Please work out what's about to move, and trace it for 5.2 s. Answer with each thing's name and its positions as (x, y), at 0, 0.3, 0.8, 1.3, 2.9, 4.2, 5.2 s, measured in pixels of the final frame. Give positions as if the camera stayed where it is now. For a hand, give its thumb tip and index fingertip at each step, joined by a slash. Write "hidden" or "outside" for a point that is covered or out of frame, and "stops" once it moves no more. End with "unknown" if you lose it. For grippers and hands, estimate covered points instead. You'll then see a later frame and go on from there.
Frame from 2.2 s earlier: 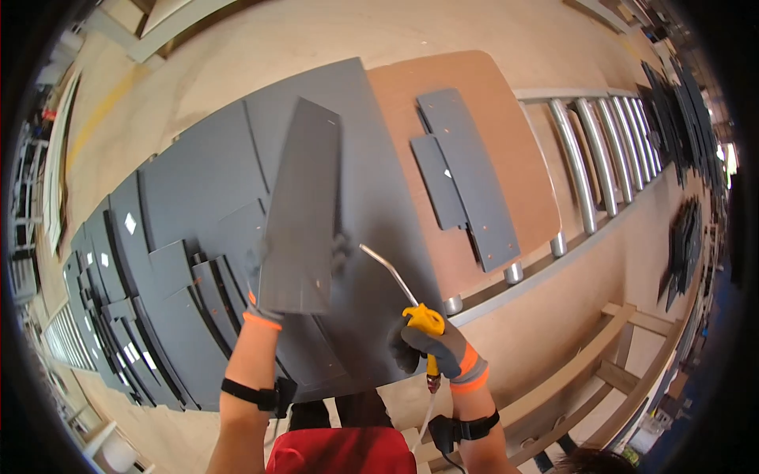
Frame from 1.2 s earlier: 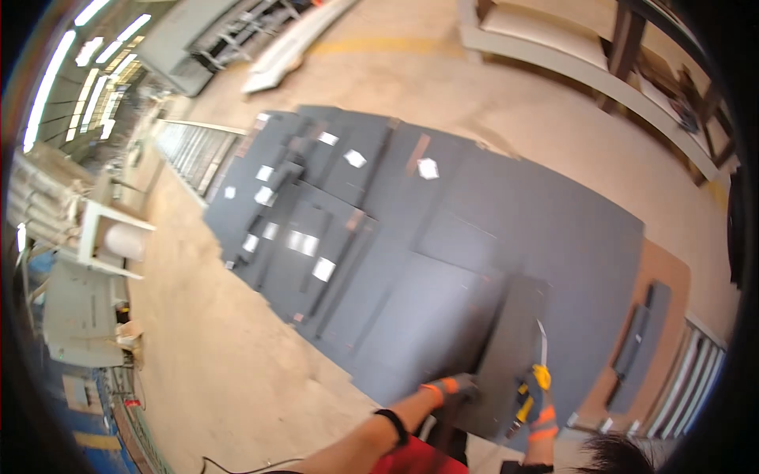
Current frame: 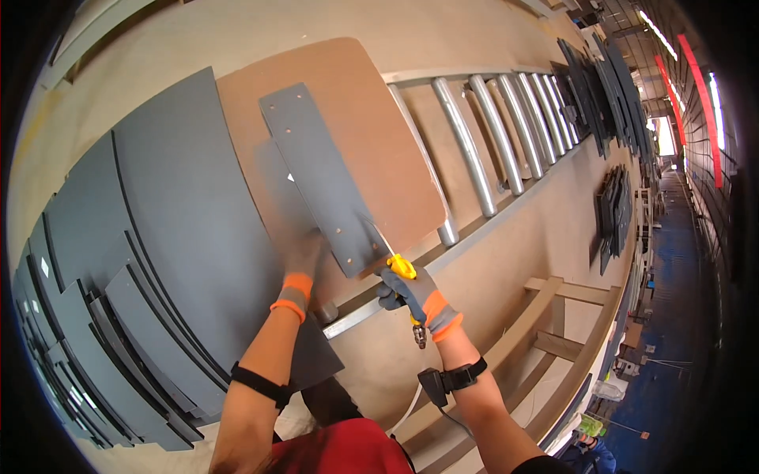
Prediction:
yellow air blow gun: (401, 268) (390, 244) (389, 262) (322, 276) (361, 231) (246, 382) (384, 200)
long gray panel with drilled holes: (318, 178) (314, 170) (272, 194) (179, 266) (144, 323) stops
short wide gray panel: (280, 190) (280, 190) (280, 190) (280, 190) (293, 179) (102, 397) (121, 391)
left hand: (317, 245)/(311, 247) (333, 244)/(335, 248) (266, 261)/(292, 270) (225, 344)/(229, 361) (303, 208)/(300, 208) (132, 425)/(114, 421) (300, 244)/(290, 228)
right hand: (385, 274)/(383, 275) (374, 247)/(364, 249) (380, 270)/(357, 269) (303, 291)/(296, 285) (355, 236)/(356, 241) (244, 402)/(242, 394) (368, 205)/(368, 212)

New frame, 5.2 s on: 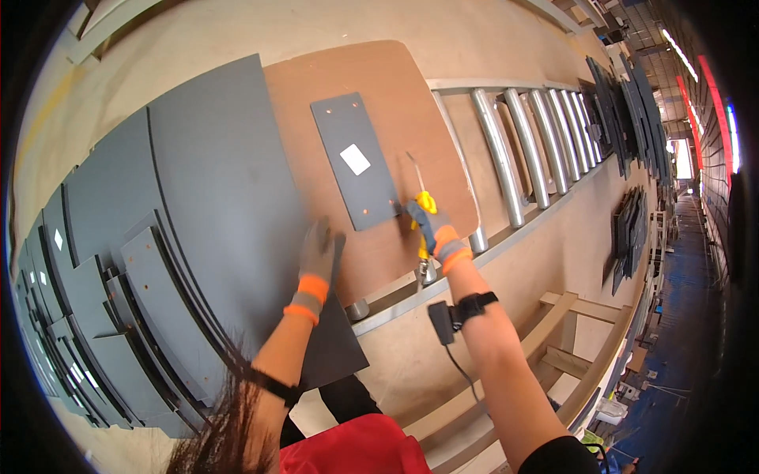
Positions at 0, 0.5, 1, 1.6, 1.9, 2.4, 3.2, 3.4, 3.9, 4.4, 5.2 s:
yellow air blow gun: (426, 205) (407, 265) (414, 328) (315, 380) (290, 386) (277, 433) (245, 470) outside outside (102, 450) hidden
small gray panel with label and holes: (356, 160) (356, 193) (241, 219) (165, 300) (157, 345) (188, 376) (182, 358) stops
left hand: (339, 241)/(328, 225) (351, 238)/(344, 236) (225, 315)/(211, 285) (186, 354)/(182, 334) (183, 386)/(185, 372) (218, 404)/(221, 389) (183, 442)/(188, 435) (172, 457)/(177, 449) outside (101, 444)/(104, 440) (68, 382)/(64, 378)
right hand: (410, 209)/(408, 215) (392, 273)/(389, 273) (385, 344)/(385, 348) (301, 412)/(313, 407) (279, 398)/(286, 391) (270, 444)/(274, 436) outside outside outside (105, 458)/(104, 449) unknown

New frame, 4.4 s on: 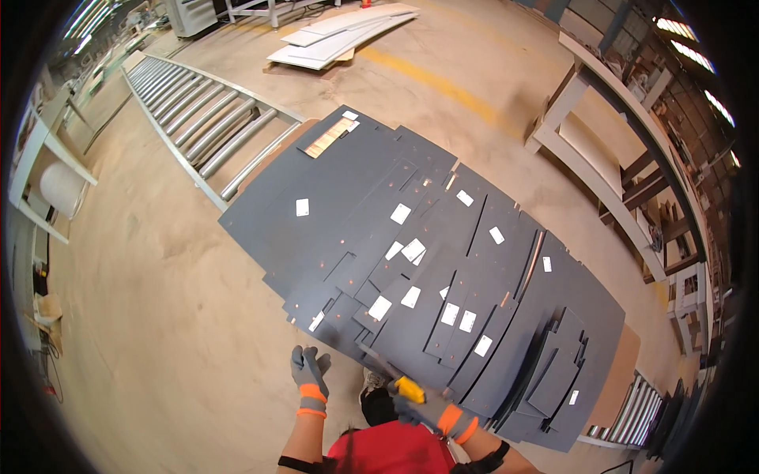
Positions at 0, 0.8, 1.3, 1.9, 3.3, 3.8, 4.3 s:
yellow air blow gun: (409, 390) (439, 343) (428, 362) (425, 340) (431, 348) (426, 334) (433, 376)
bundle of narrow gray strips: (397, 273) (397, 273) (397, 273) (410, 267) (422, 283) (419, 286) (427, 288)
left hand: (309, 349)/(301, 345) (343, 261)/(324, 243) (358, 257)/(343, 235) (393, 284)/(380, 249) (387, 276)/(381, 257) (365, 291)/(365, 267) (426, 329)/(420, 293)
right hand: (401, 401)/(396, 389) (420, 343)/(423, 338) (413, 361)/(420, 355) (415, 341)/(429, 334) (417, 347)/(422, 343) (413, 331)/(418, 333) (421, 372)/(426, 371)

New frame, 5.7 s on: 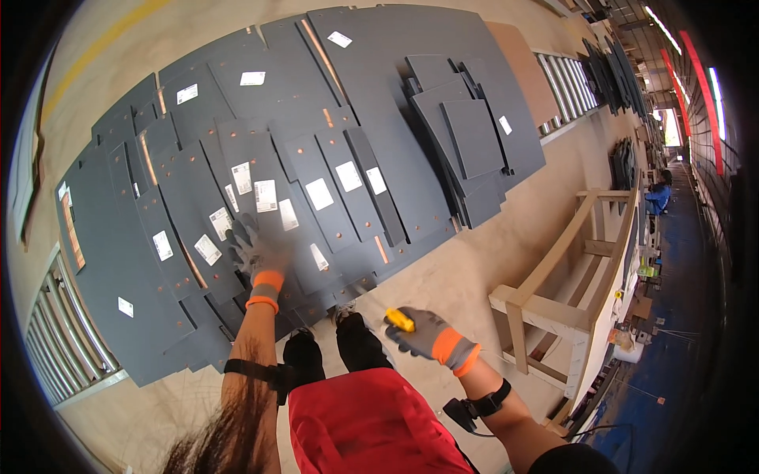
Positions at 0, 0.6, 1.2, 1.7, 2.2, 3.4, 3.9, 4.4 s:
yellow air blow gun: (400, 320) (407, 348) (395, 363) (371, 353) (419, 296) (422, 207) stops
bundle of narrow gray strips: (259, 207) (254, 208) (256, 210) (259, 207) (261, 210) (265, 215) (267, 217) (270, 222)
left hand: (291, 243)/(245, 218) (279, 245)/(234, 220) (280, 243)/(234, 219) (279, 243)/(232, 221) (283, 242)/(239, 218) (299, 257)/(252, 252) (290, 265)/(246, 267) (285, 276)/(252, 280)
right hand: (391, 328)/(395, 323) (398, 362)/(402, 352) (390, 371)/(391, 357) (366, 357)/(368, 343) (412, 306)/(414, 292) (347, 217)/(375, 202) (343, 230)/(374, 210) (324, 249)/(350, 227)

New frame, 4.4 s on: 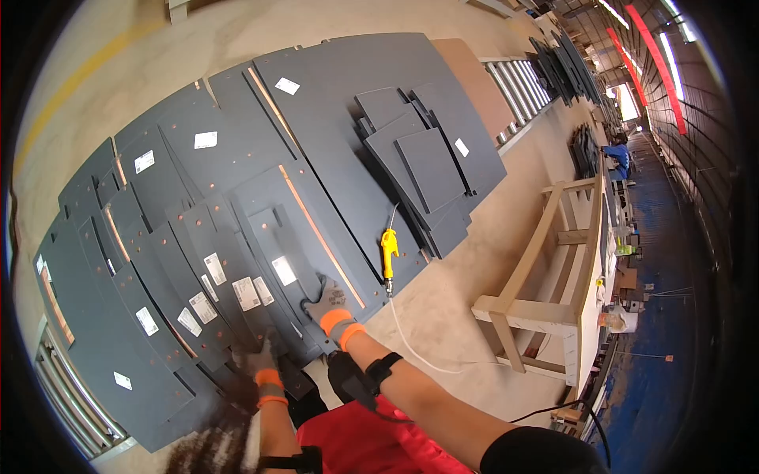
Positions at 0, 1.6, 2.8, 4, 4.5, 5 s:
bundle of narrow gray strips: (243, 284) (242, 316) (247, 327) (239, 336) (233, 333) (469, 313)
left hand: (268, 335)/(236, 342) (243, 378)/(241, 366) (254, 395)/(252, 382) (268, 413)/(241, 384) (274, 438)/(238, 401) (406, 435)/(395, 399)
right hand: (300, 304)/(321, 277) (278, 324)/(285, 309) (301, 341)/(294, 333) (290, 383)/(275, 354) (317, 408)/(287, 359) (462, 418)/(453, 374)

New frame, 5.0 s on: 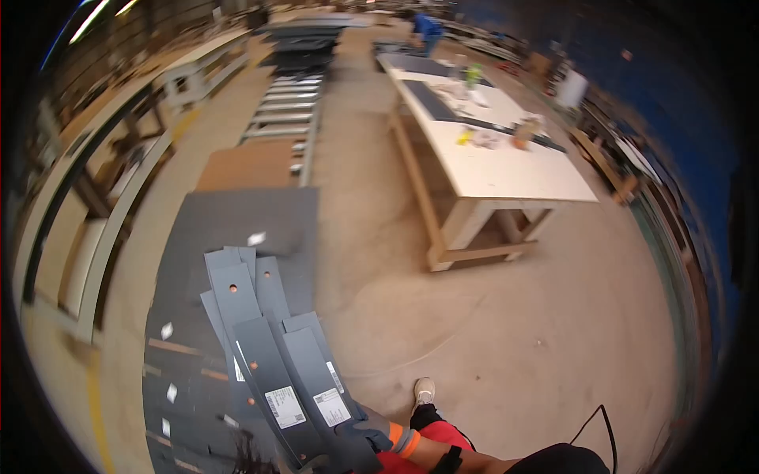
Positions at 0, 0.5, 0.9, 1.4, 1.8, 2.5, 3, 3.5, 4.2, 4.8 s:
bundle of narrow gray strips: (279, 367) (516, 255) (549, 206) (541, 178) (535, 164) (531, 165) (532, 159) (528, 169) (529, 169) (523, 162)
left hand: (312, 457)/(301, 439) (497, 315)/(489, 297) (538, 224)/(531, 223) (535, 176)/(529, 187) (527, 158)/(515, 168) (480, 131)/(479, 147) (541, 177)/(534, 158) (538, 195)/(535, 184) (545, 201)/(538, 188) (535, 189)/(529, 173)
right hand: (351, 424)/(334, 397) (537, 311)/(520, 299) (560, 233)/(549, 234) (545, 194)/(538, 195) (537, 171)/(525, 180) (535, 170)/(528, 191) (534, 179)/(524, 194) (542, 190)/(540, 206) (534, 168)/(523, 152) (534, 169)/(524, 151)

